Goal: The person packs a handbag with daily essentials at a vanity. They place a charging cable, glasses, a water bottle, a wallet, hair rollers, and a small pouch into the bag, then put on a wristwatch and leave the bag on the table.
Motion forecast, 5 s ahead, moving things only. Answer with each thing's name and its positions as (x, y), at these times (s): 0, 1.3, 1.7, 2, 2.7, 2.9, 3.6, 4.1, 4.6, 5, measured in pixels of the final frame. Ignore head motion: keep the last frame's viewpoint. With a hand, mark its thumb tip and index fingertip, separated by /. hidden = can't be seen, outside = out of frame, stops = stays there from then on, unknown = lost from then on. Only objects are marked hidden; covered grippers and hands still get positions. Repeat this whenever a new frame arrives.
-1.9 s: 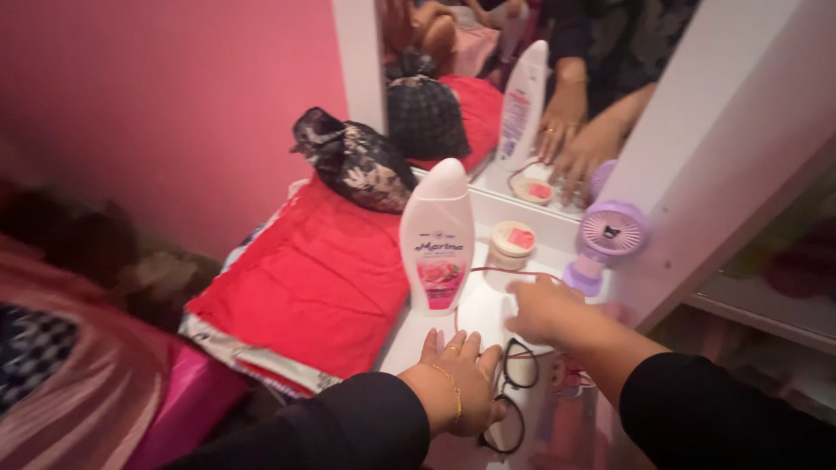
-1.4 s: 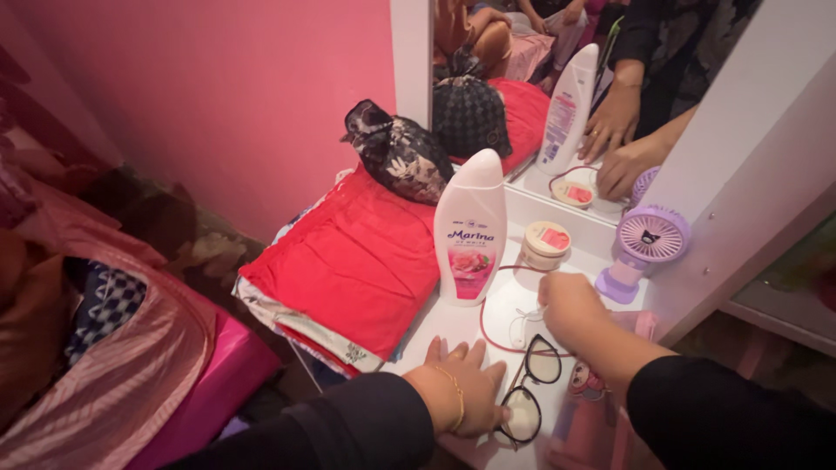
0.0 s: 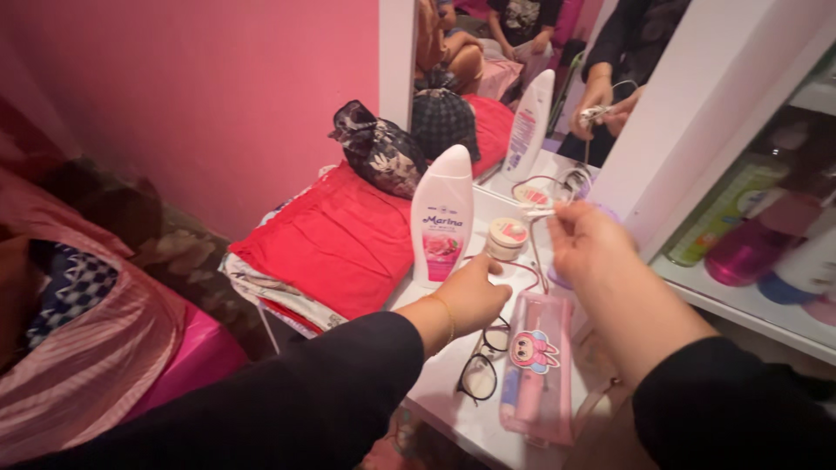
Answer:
white earphones with pink cable: (538, 238) (542, 259) (577, 218) (655, 146) (569, 287) (560, 293) (589, 263) (655, 184) (694, 218) (714, 245)
left hand: (511, 290)/(500, 267) (548, 210)/(556, 205) (524, 227)/(514, 197) (540, 278)/(535, 273) (476, 306)/(468, 304) (479, 303)/(472, 303) (555, 238)/(548, 237) (605, 197)/(612, 185) (620, 165)/(623, 179) (613, 174)/(623, 189)
right hand: (560, 202)/(568, 199) (532, 227)/(520, 220) (583, 186)/(572, 186) (679, 117)/(656, 113) (580, 268)/(577, 276) (568, 293)/(564, 295) (612, 259)/(597, 259) (702, 155)/(673, 142) (720, 228)/(692, 226) (806, 299)/(794, 299)

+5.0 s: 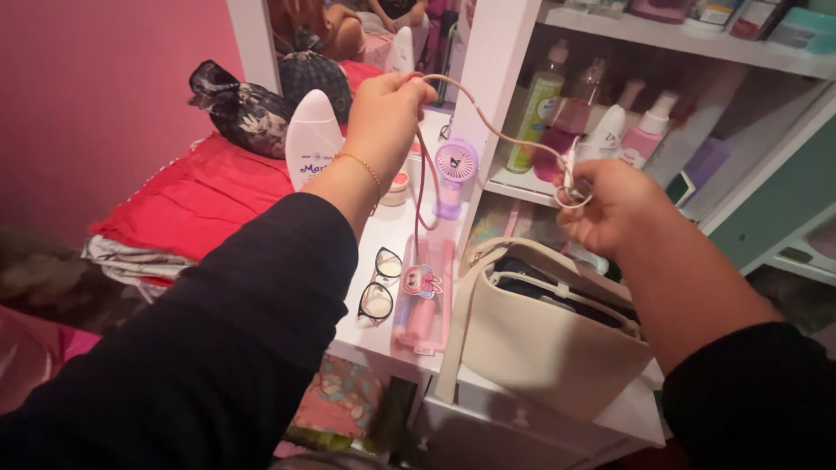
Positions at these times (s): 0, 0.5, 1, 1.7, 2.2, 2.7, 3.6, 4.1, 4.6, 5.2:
white earphones with pink cable: (509, 140) (518, 141) (591, 129) (625, 142) (600, 161) (528, 178) (591, 134) (705, 121) (657, 142) (526, 304)
cream handbag: (549, 333) (549, 333) (549, 333) (549, 333) (549, 333) (549, 333) (549, 333) (549, 333) (552, 347) (541, 354)
left hand: (420, 85)/(433, 99) (390, 76)/(401, 89) (469, 83)/(482, 78) (602, 115)/(578, 136) (571, 168)/(559, 168) (523, 143)/(523, 146) (579, 56)/(597, 52) (537, 177)/(523, 200) (525, 288)/(526, 285) (522, 329)/(494, 324)
right hand: (573, 170)/(567, 172) (610, 186)/(600, 188) (615, 164)/(620, 160) (616, 161)/(614, 144) (654, 135)/(630, 135) (551, 169)/(539, 164) (562, 142)/(562, 134) (689, 81)/(680, 101) (608, 148)/(606, 145) (544, 336)/(547, 327)

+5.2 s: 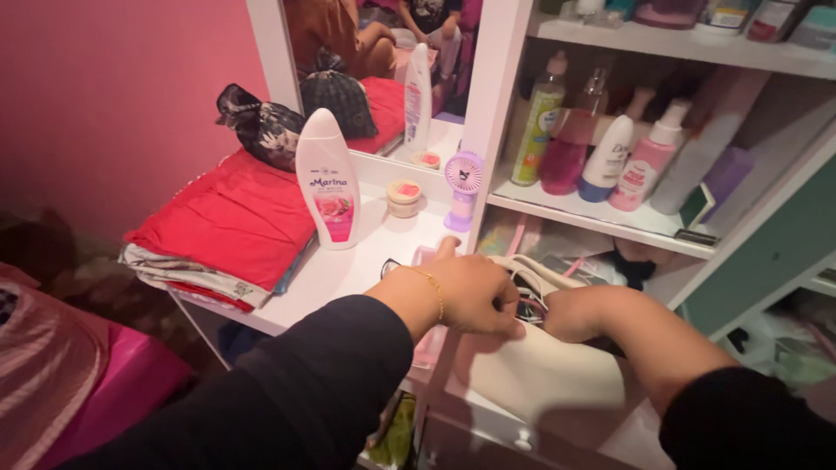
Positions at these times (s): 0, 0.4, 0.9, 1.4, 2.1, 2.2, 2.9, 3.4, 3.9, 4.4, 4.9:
black-framed glasses: (391, 268) (391, 268) (391, 268) (391, 268) (391, 268) (386, 269) (376, 274) (369, 263) (349, 205) (422, 233) (589, 283)
cream handbag: (542, 359) (552, 367) (540, 353) (556, 352) (534, 338) (534, 338) (534, 338) (534, 338) (534, 338) (534, 338) (567, 351)
left hand: (512, 330)/(488, 326) (509, 301)/(506, 302) (515, 287)/(501, 290) (500, 295)/(496, 291) (468, 257)/(479, 197) (445, 264)/(448, 200) (392, 280)/(371, 289) (373, 269)/(362, 274) (385, 225)/(384, 226) (459, 249)/(448, 241) (532, 307)/(530, 299)
right hand: (547, 342)/(553, 333) (536, 321)/(540, 320) (528, 299)/(540, 319) (525, 267)/(541, 276) (469, 237)/(492, 171) (446, 248)/(474, 179) (378, 289)/(386, 269) (428, 235)/(432, 236) (426, 171)/(427, 166) (482, 240)/(481, 251) (619, 271)/(618, 275)

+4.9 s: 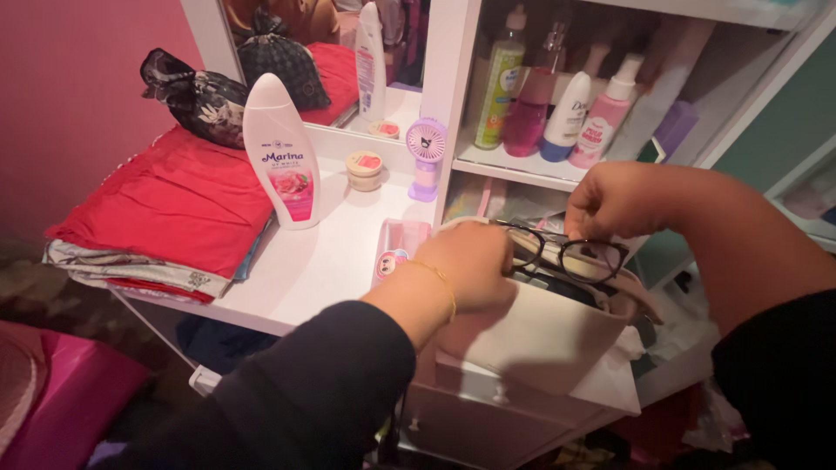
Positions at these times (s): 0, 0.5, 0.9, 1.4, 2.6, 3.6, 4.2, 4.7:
black-framed glasses: (555, 253) (562, 291) (542, 310) hidden hidden hidden hidden hidden
pink translucent cartoon pouch: (398, 255) (398, 255) (398, 255) (398, 255) (369, 207) (577, 199) (605, 215) (584, 219)
cream handbag: (536, 320) (542, 328) (527, 333) (524, 320) (503, 328) (534, 332) (530, 329) (526, 322)
left hand: (499, 280)/(497, 272) (488, 305)/(498, 297) (481, 319)/(488, 313) (439, 236)/(444, 234) (394, 230)/(391, 223) (505, 280)/(494, 286) (505, 291)/(498, 297) (490, 260)/(497, 258)
right hand: (579, 238)/(579, 242) (574, 263)/(567, 260) (535, 288)/(528, 285) (537, 280)/(515, 274) (427, 187)/(425, 192) (547, 244)/(548, 211) (566, 259)/(572, 239) (547, 256)/(560, 224)

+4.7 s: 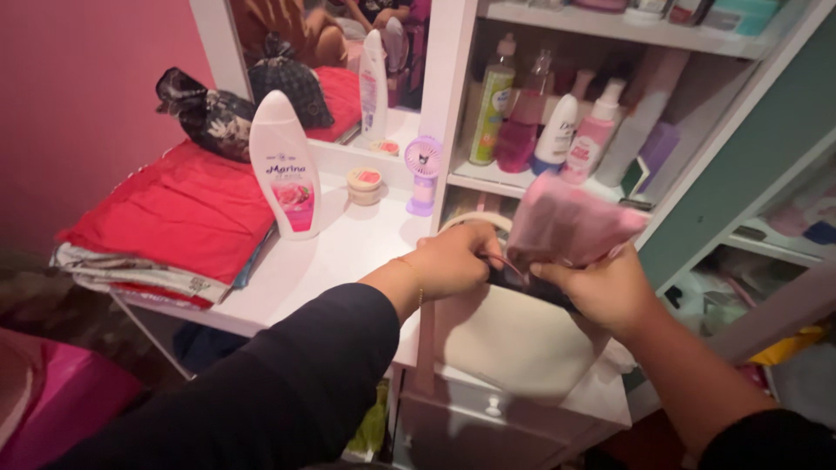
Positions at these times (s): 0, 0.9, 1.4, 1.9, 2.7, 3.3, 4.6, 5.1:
black-framed glasses: hidden hidden hidden hidden (554, 266) (581, 254) (537, 155) (371, 127)
pink translucent cartoon pouch: (568, 228) (523, 246) (495, 257) (498, 248) (493, 238) (504, 241) (455, 264) (455, 264)
cream handbag: (516, 329) (515, 335) (532, 341) (524, 340) (516, 302) stops
left hand: (482, 270)/(488, 268) (499, 268)/(495, 275) (505, 333)/(518, 292) (507, 329)/(523, 305) (470, 252)/(491, 247) (495, 221)/(500, 204) (511, 150)/(517, 143) (376, 121)/(376, 116)
right hand: (535, 265)/(548, 235) (537, 292)/(548, 256) (565, 308)/(561, 304) (549, 318)/(534, 309) (561, 250)/(554, 249) (643, 257)/(642, 252) (576, 191)/(583, 186) (435, 170)/(425, 155)

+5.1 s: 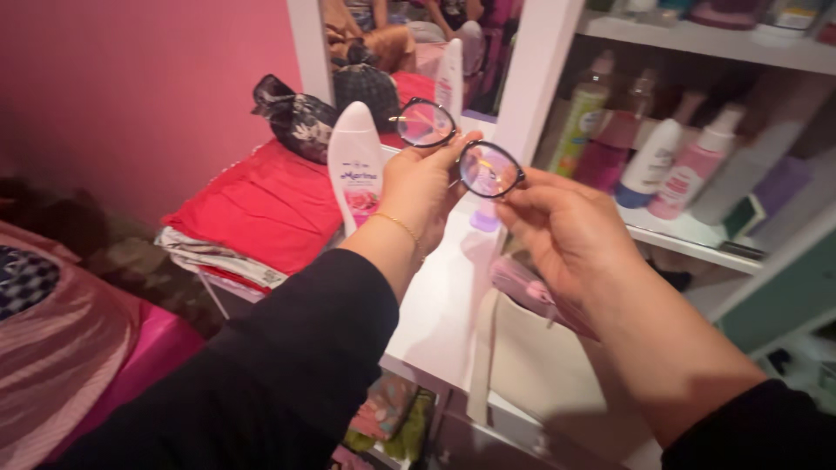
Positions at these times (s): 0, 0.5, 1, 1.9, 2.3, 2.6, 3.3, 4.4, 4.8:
black-framed glasses: (458, 145) (396, 173) (393, 240) (436, 234) (441, 236) (428, 218) (423, 216) (443, 223) (440, 219)
Marina lotion bottle: (357, 170) (357, 170) (357, 170) (357, 169) (357, 163) (375, 148) (400, 133) stops
left hand: (464, 139)/(464, 133) (414, 178)/(427, 177) (401, 247)/(408, 253) (360, 197)/(335, 171) (359, 189)/(361, 176) (375, 176)/(372, 162) (391, 159)/(384, 135) (427, 232)/(418, 211) (383, 217)/(376, 175)
right hand: (522, 195)/(513, 177) (448, 186)/(439, 190) (425, 249)/(416, 248) (466, 248)/(461, 249) (463, 242)/(471, 245) (425, 227)/(465, 214) (421, 230)/(449, 206) (425, 254)/(471, 244) (378, 250)/(399, 219)

